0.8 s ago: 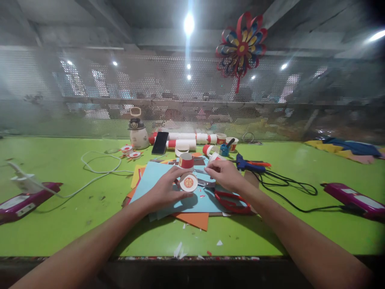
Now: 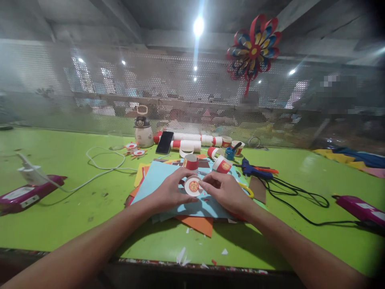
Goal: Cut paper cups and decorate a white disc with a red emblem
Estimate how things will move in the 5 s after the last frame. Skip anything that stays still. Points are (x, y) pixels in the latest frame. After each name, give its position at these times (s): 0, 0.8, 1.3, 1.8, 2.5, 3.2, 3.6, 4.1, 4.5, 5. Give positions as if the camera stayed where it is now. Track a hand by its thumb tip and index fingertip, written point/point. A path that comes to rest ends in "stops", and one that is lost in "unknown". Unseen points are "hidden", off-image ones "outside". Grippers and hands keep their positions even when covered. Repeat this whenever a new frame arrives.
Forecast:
white disc with red emblem: (194, 186) (197, 191) (197, 191) (195, 189) (194, 186) (193, 201) stops
translucent white pen: (211, 176) (211, 176) (211, 176) (211, 176) (211, 176) (211, 176) (209, 174) (211, 156) (215, 182) (211, 179)
left hand: (197, 200)/(198, 178) (200, 203)/(204, 182) (198, 202)/(200, 182) (196, 199)/(201, 180) (195, 193)/(198, 176) (198, 212)/(195, 196) (195, 209)/(195, 196) (194, 211)/(194, 200) (194, 213)/(194, 196) (194, 214)/(194, 199)
right hand: (201, 183)/(202, 189) (196, 187)/(205, 193) (204, 170)/(205, 184) (200, 180)/(202, 188) (199, 178)/(197, 180) unknown

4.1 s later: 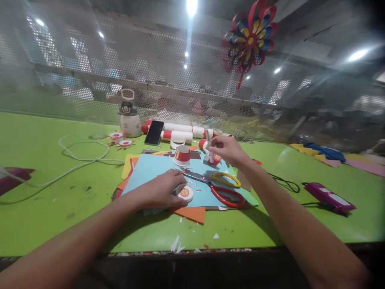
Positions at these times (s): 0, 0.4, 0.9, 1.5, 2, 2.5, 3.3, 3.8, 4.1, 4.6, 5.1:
translucent white pen: (209, 147) (227, 172) (208, 170) (210, 171) (210, 177) (210, 177) (210, 178) stops
right hand: (206, 147)/(206, 144) (217, 173)/(208, 170) (212, 178)/(207, 183) (201, 184)/(205, 186) (197, 190)/(197, 193) (196, 190)/(196, 193) (196, 190)/(196, 194) (197, 191)/(197, 195) (196, 190)/(197, 196) (197, 190)/(197, 194) (197, 193)/(197, 199)

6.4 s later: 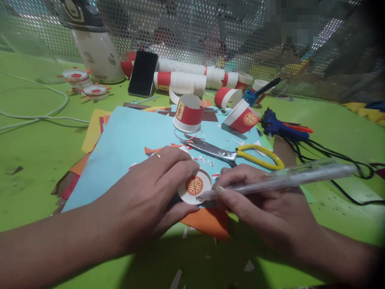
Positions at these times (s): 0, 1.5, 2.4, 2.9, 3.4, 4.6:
translucent white pen: (275, 182) (270, 169) (282, 164) (272, 172) (265, 178) (261, 180)
left hand: (193, 200)/(195, 180) (199, 207)/(201, 154) (175, 209)/(215, 158) (186, 209)/(202, 150) (185, 208)/(208, 154) (188, 209)/(211, 156)
right hand: (218, 193)/(216, 196) (222, 174)/(226, 187) (237, 169)/(232, 179) (225, 178)/(228, 194) (221, 190)/(219, 197) (217, 188)/(215, 201)

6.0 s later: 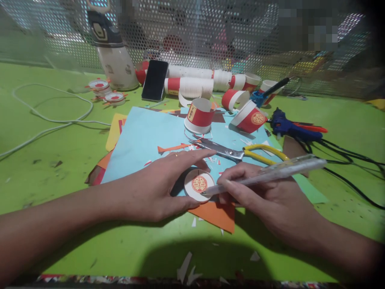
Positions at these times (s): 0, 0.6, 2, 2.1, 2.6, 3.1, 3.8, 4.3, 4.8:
left hand: (200, 202)/(218, 154) (199, 204)/(218, 156) (199, 204)/(220, 159) (200, 204)/(220, 159) (200, 204)/(222, 161) (200, 204)/(222, 162) stops

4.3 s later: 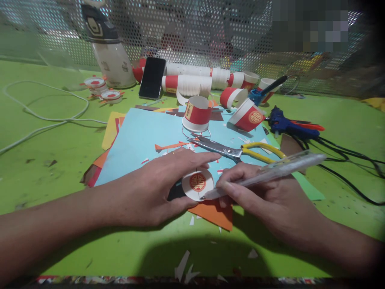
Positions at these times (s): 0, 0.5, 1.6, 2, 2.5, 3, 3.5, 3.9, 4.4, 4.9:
translucent white pen: (263, 177) (264, 176) (263, 178) (266, 175) (263, 178) (264, 177) (263, 179) (268, 167) (266, 166) (274, 163)
left hand: (198, 202)/(220, 160) (198, 201)/(220, 162) (198, 202)/(221, 164) (198, 204)/(223, 164) (197, 203)/(222, 164) (198, 202)/(224, 165) (197, 204)/(225, 164) (198, 200)/(222, 157) (203, 209)/(212, 149) (198, 200)/(213, 149)
right hand: (220, 183)/(218, 197) (222, 184)/(221, 199) (222, 187)/(221, 201) (222, 184)/(221, 199) (221, 187)/(219, 201) (221, 186)/(220, 201) (221, 187)/(219, 201) (228, 168)/(228, 182) (228, 167)/(228, 181) (233, 164)/(231, 176)

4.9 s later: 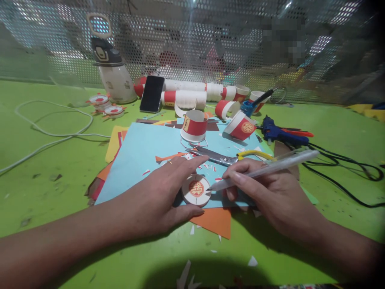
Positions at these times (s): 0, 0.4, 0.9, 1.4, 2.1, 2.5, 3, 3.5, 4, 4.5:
translucent white pen: (263, 171) (263, 177) (262, 179) (262, 177) (258, 178) (257, 178) (257, 180) (258, 183) stops
right hand: (227, 173)/(227, 185) (227, 181)/(226, 190) (225, 184)/(224, 195) (225, 179)/(226, 191) (223, 181)/(225, 194) (220, 180)/(222, 193) (220, 183)/(221, 194) (220, 186)/(221, 197) (221, 189)/(220, 200) (221, 190)/(219, 200)

